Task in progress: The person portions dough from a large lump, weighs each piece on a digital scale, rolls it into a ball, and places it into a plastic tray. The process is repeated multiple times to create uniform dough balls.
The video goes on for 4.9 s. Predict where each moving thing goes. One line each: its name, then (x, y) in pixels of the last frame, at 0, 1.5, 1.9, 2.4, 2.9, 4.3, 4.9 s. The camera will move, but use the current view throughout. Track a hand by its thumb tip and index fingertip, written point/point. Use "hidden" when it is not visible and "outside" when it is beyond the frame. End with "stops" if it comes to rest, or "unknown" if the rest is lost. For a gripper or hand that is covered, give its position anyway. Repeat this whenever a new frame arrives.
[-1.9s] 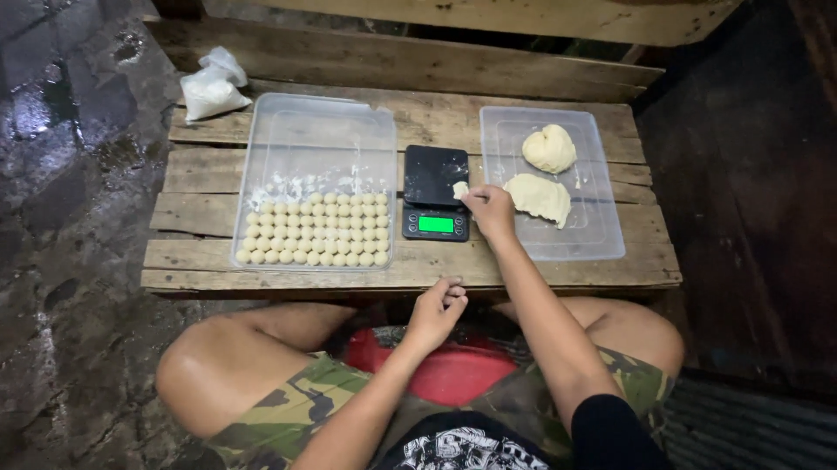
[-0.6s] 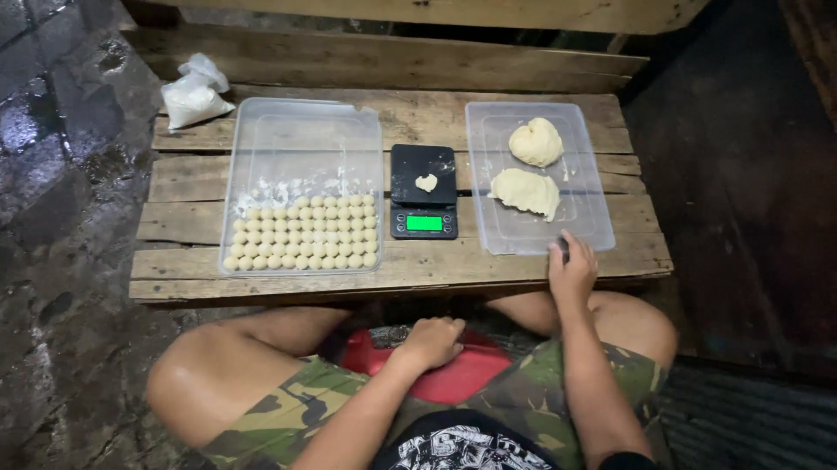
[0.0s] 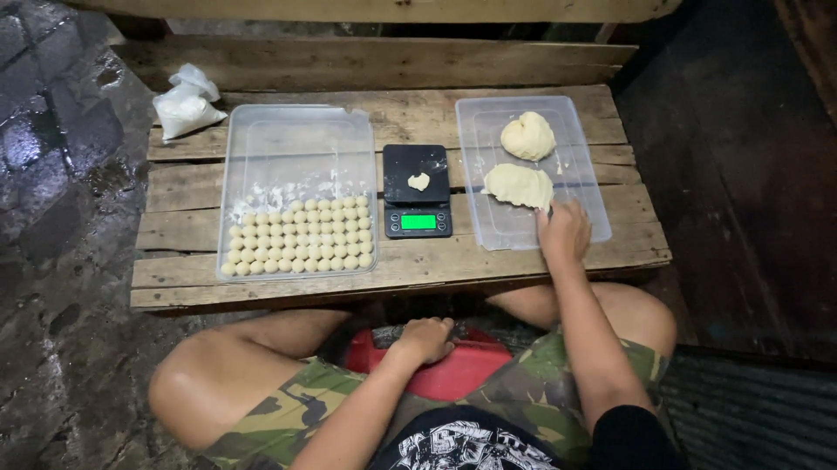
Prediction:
right hand: (539, 208)/(551, 204) (552, 204)/(544, 202) (441, 185)/(436, 185) (418, 175)/(434, 174) (542, 209)/(564, 192) (510, 204)/(510, 200) (412, 185)/(417, 175)

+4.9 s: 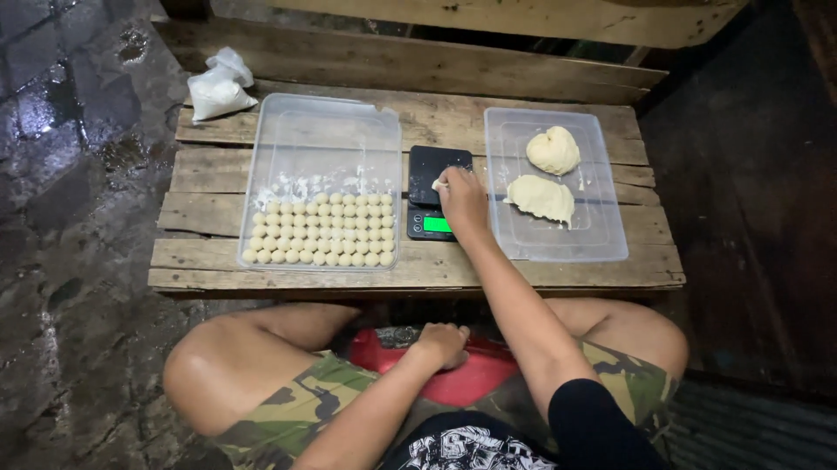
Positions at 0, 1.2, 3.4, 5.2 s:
small dough piece: (438, 185) hidden (489, 369) (475, 350)
left hand: (467, 353)/(464, 332) (517, 337)/(507, 293) (480, 360)/(526, 303) (465, 324)/(478, 310)
right hand: (438, 188)/(445, 178) (525, 381)/(538, 306) (507, 294)/(503, 279) (476, 365)/(485, 304)

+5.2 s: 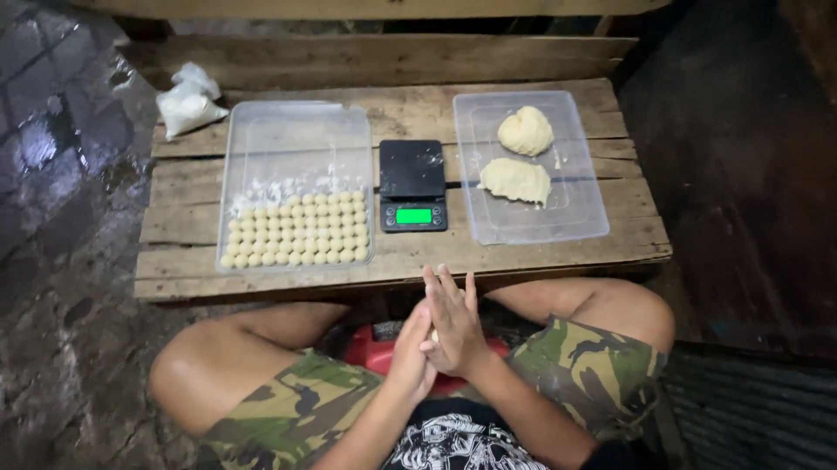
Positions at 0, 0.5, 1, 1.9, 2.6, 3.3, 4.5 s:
small dough piece: (433, 337) (359, 276) hidden hidden hidden hidden hidden
left hand: (428, 312)/(443, 298) (365, 279)/(363, 267) (285, 197)/(271, 202) (307, 225)/(289, 200) (492, 251)/(483, 249) stops
right hand: (427, 350)/(432, 290) (455, 301)/(476, 257) (441, 297)/(456, 257) (434, 295)/(449, 258) (499, 210)/(498, 191) (491, 207)/(489, 189) (492, 200)/(490, 193)

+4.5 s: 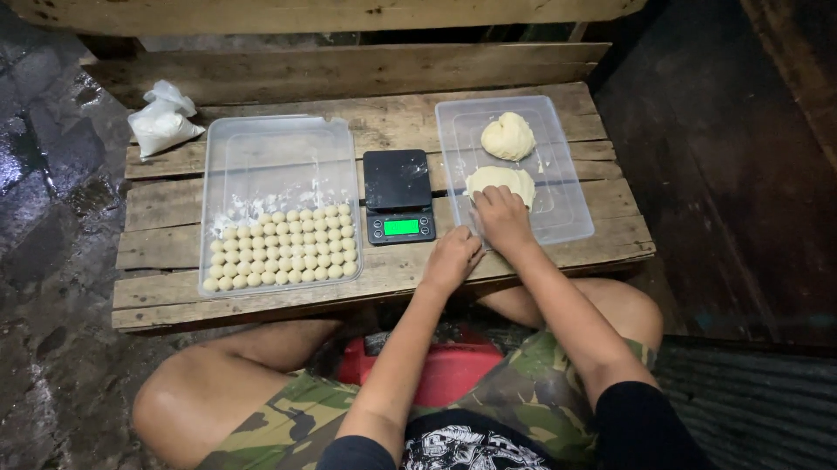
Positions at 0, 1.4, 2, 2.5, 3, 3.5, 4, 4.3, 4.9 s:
small dough piece: hidden (469, 264) (450, 274) (435, 283) (438, 280) (442, 277) (424, 240) (416, 223) (398, 186)
left hand: (483, 251)/(470, 254) (465, 272)/(468, 267) (445, 276)/(441, 275) (447, 281)/(447, 281) (441, 341)/(450, 286) (456, 280)/(453, 275) (403, 186)/(401, 178) (406, 197)/(406, 182) (409, 328)/(410, 326)
right hand: (479, 204)/(477, 197) (472, 264)/(483, 245) (451, 278)/(453, 274) (440, 299)/(448, 262) (446, 310)/(463, 254) (513, 276)/(525, 240) (492, 257)/(520, 233) (491, 258)/(515, 233) (484, 230)/(484, 213)

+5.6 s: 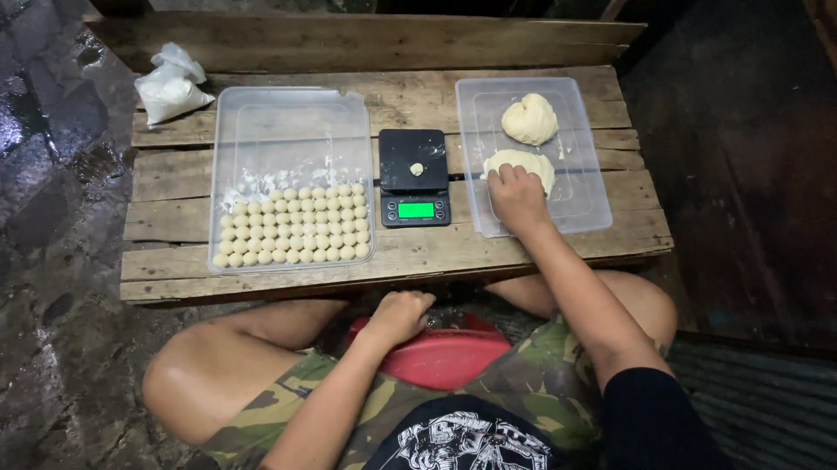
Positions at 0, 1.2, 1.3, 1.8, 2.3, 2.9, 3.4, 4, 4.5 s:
tiny pinch of dough: hidden (448, 152) (426, 153) hidden hidden hidden hidden hidden hidden
right hand: (496, 181)/(496, 182) (456, 155)/(449, 153) (433, 157)/(427, 158) (431, 155)/(439, 145) (504, 214)/(513, 198) (499, 217)/(514, 200) (492, 178)/(493, 175) (504, 172)/(506, 174) (474, 163)/(472, 159)

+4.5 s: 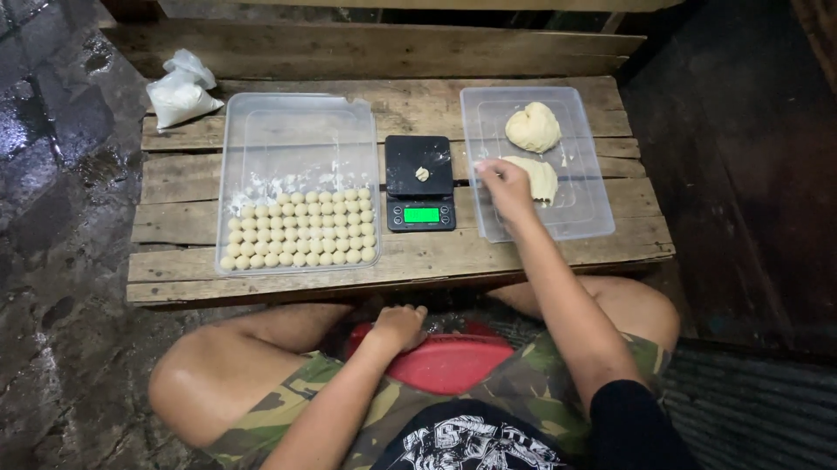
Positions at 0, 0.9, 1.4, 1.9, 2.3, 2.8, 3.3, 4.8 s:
right hand: (481, 170)/(479, 166) (427, 162)/(432, 163) (514, 214)/(526, 199) (517, 219)/(528, 205) (504, 212)/(514, 195) (498, 182)/(501, 185) (505, 186)/(507, 190) (489, 180)/(492, 176)

